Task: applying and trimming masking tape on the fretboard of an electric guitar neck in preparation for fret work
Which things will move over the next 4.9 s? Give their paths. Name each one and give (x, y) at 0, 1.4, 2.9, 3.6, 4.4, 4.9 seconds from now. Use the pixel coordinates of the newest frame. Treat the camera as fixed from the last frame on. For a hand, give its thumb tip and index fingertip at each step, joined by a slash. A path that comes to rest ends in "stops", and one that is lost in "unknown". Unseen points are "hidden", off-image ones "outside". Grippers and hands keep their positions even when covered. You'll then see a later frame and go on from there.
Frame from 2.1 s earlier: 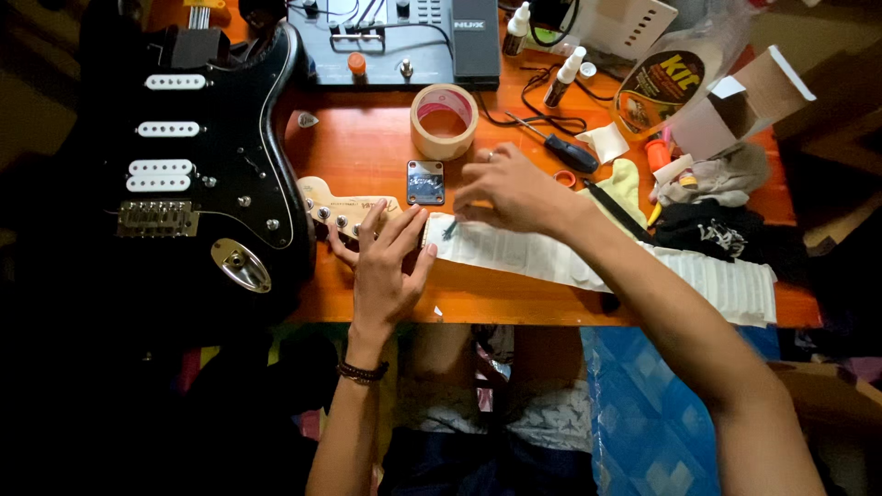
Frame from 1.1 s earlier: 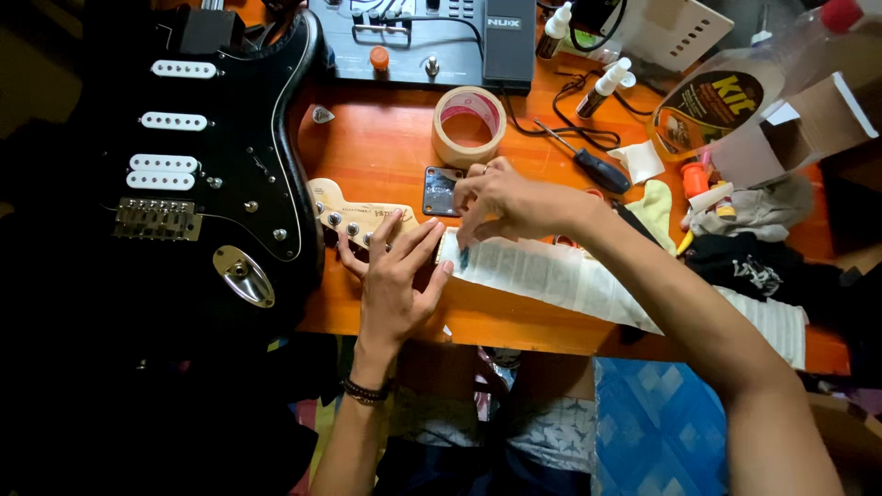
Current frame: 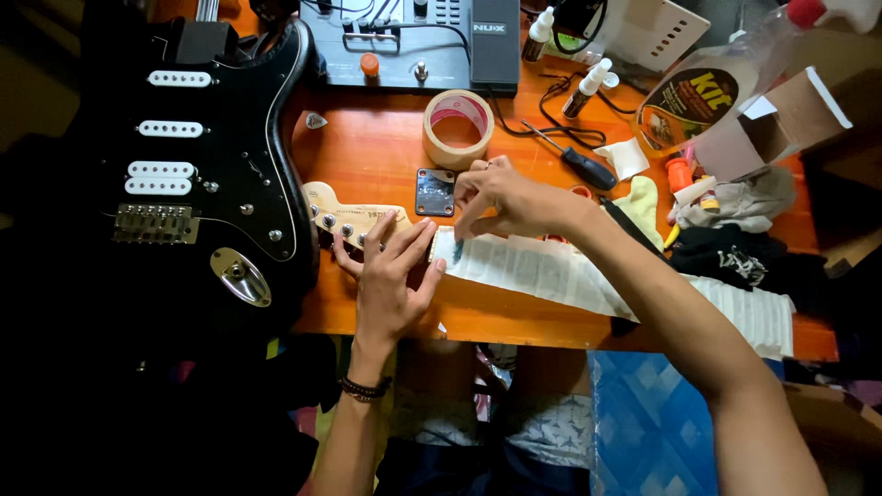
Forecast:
small blue brush: (459, 248) (473, 250) (472, 250) (474, 243) (472, 252) (508, 271)
left hand: (442, 261)/(436, 227) (441, 258)/(444, 234) (445, 263)/(454, 246) (442, 262)/(451, 244) (446, 265)/(465, 243) (459, 276)/(475, 251)
right hand: (470, 232)/(464, 241) (480, 264)/(480, 265) (479, 271)/(471, 262) (483, 261)/(473, 247) (482, 268)/(472, 256) (513, 286)/(507, 276)

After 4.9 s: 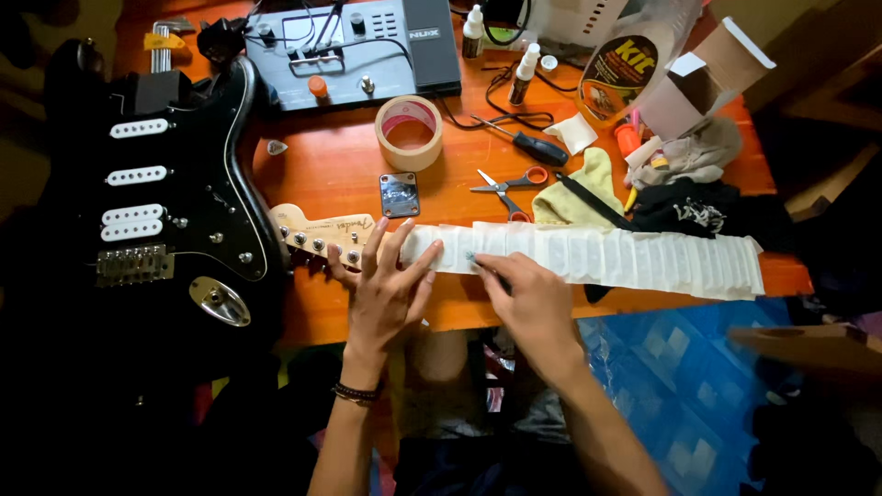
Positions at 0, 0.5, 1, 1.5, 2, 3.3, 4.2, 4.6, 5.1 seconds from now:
small blue brush: (471, 258) (464, 253) (465, 242) (493, 249) hidden (630, 174) stops
black pen-shaped craft knife: (594, 201) (594, 201) (594, 201) (594, 201) (594, 201) (583, 249) (510, 349) (515, 354) (512, 363)
left hand: (428, 271)/(439, 244) (444, 283)/(452, 254) (438, 282)/(448, 257) (441, 288)/(448, 258) (453, 291)/(460, 257) (451, 298)/(444, 267) (502, 353)/(516, 335) (507, 358)/(521, 341) (503, 365)/(516, 350)
right hand: (480, 272)/(472, 263) (476, 267)/(464, 260) (475, 257)/(468, 249) (506, 260)/(494, 248) (619, 163)/(612, 162) (585, 250)/(574, 240) (517, 383)/(497, 346) (522, 388)/(501, 349) (522, 397)/(502, 366)

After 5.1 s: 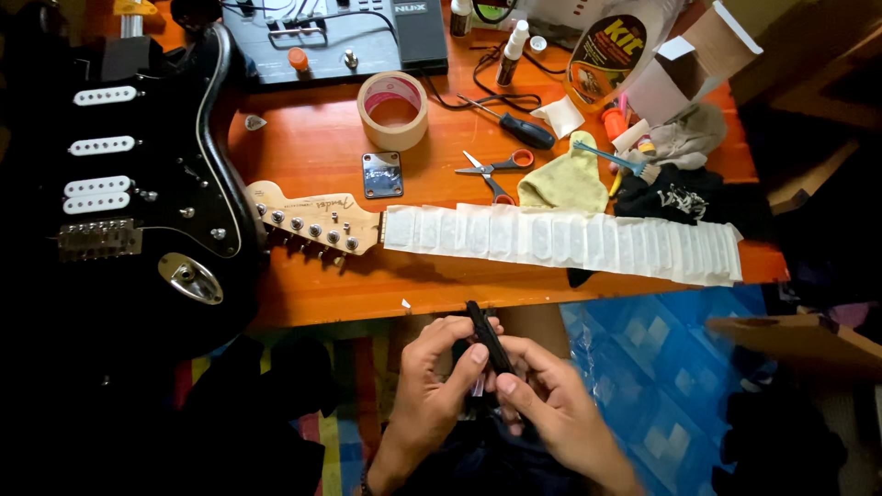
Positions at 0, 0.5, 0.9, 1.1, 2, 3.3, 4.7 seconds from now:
black pen-shaped craft knife: (491, 343) (507, 322) (483, 270) (481, 264) (442, 267) (434, 268) (429, 266)
left hand: (482, 345)/(495, 330) (411, 247)/(415, 219) (427, 244)/(430, 211) (430, 247)/(429, 210) (398, 250)/(399, 202) (377, 247)/(402, 223) (379, 247)/(409, 219)
right hand: (500, 378)/(481, 346) (497, 320)/(492, 284) (479, 267)/(468, 234) (470, 246)/(458, 218) (430, 248)/(424, 223) (426, 261)/(422, 231) (423, 260)/(417, 228)

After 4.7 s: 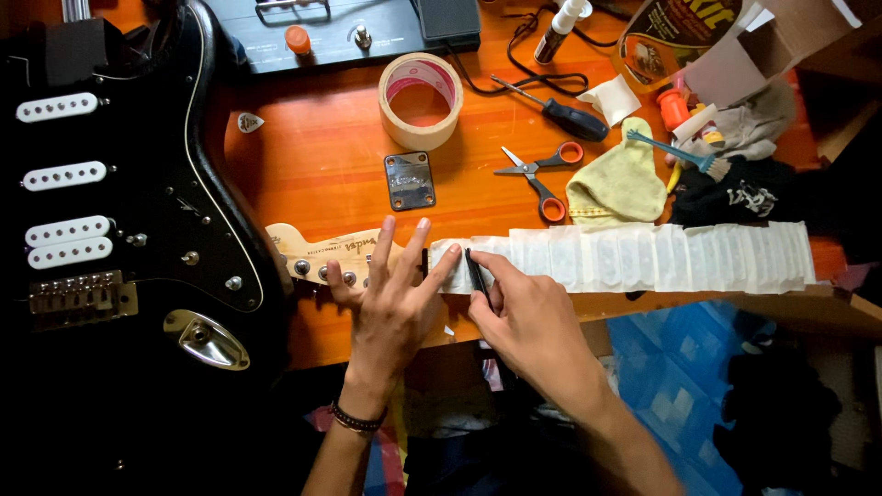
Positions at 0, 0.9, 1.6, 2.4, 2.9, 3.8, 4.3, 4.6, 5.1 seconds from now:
black pen-shaped craft knife: (485, 300) (483, 301) (483, 309) (482, 321) (484, 337) (484, 340) (485, 340) (485, 340) (487, 353)
left hand: (423, 280)/(459, 248) (417, 282)/(459, 251) (416, 284)/(458, 251) (414, 281)/(459, 250) (443, 276)/(458, 252) stops
right hand: (479, 296)/(467, 255) (476, 295)/(467, 257) (479, 306)/(465, 265) (477, 319)/(466, 279) (475, 335)/(468, 293) (476, 342)/(468, 296) (478, 341)/(469, 297) (477, 342)/(468, 297) (478, 352)/(464, 310)

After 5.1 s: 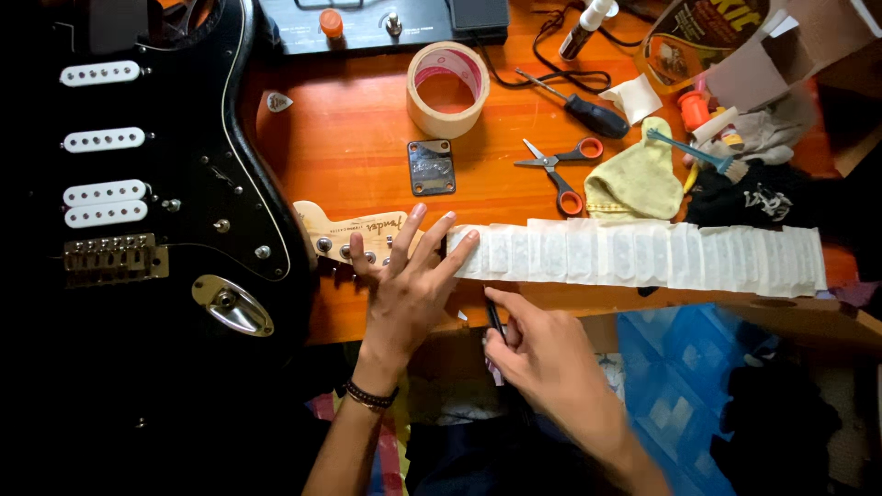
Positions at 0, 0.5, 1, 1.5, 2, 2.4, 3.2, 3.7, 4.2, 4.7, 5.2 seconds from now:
black pen-shaped craft knife: (502, 338) (523, 331) (505, 300) (508, 300) (506, 300) (505, 299) (498, 296) (497, 296) (496, 296) (507, 302) (514, 339)
left hand: (457, 259)/(477, 239) (444, 282)/(467, 248) (462, 265)/(470, 232) (469, 264)/(477, 236) (469, 278)/(473, 241) (462, 278)/(467, 237) (457, 272)/(461, 239) (460, 273)/(464, 245) (460, 272)/(466, 244) (460, 283)/(468, 262) (523, 382)/(501, 328)
right hand: (493, 336)/(480, 296) (513, 333)/(503, 284) (492, 281)/(483, 249) (500, 284)/(490, 247) (495, 281)/(482, 246) (495, 284)/(481, 249) (490, 283)/(480, 244) (488, 285)/(478, 245) (489, 283)/(479, 244) (501, 301)/(498, 255) (500, 353)/(518, 329)

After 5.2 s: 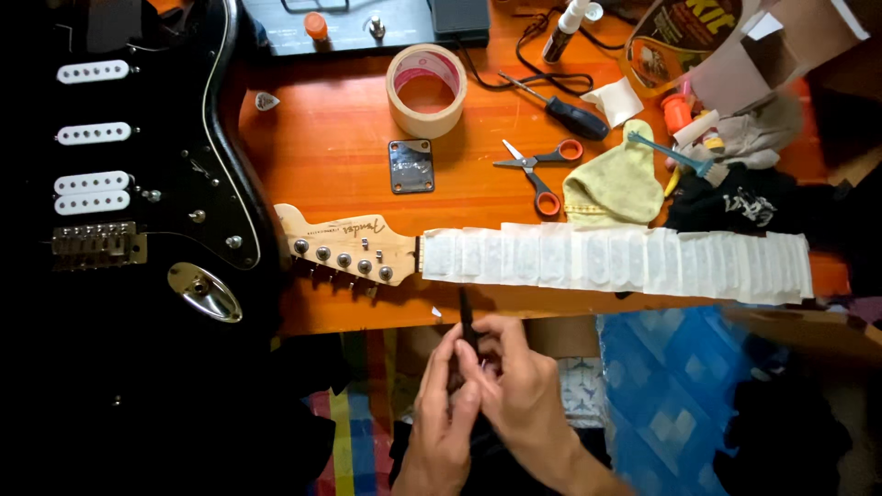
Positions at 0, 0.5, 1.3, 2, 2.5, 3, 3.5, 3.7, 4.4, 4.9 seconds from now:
black pen-shaped craft knife: (470, 335) (589, 293) (475, 350) (415, 325) (427, 288) (432, 265) (439, 265) (440, 272) (461, 305) (442, 327)
left hand: (472, 376)/(460, 324) (485, 361)/(482, 317) (494, 369)/(489, 328) (422, 337)/(436, 344) (427, 309)/(421, 268) (430, 299)/(428, 254) (436, 300)/(433, 254) (439, 303)/(437, 258) (464, 322)/(457, 312) (450, 328)/(436, 325)
right hand: (458, 350)/(476, 325) (569, 309)/(569, 297) (485, 372)/(477, 310) (506, 360)/(495, 314) (543, 302)/(539, 264) (503, 287)/(500, 254) (504, 287)/(498, 257) (505, 294)/(500, 261) (464, 373)/(478, 312) (455, 343)/(447, 307)

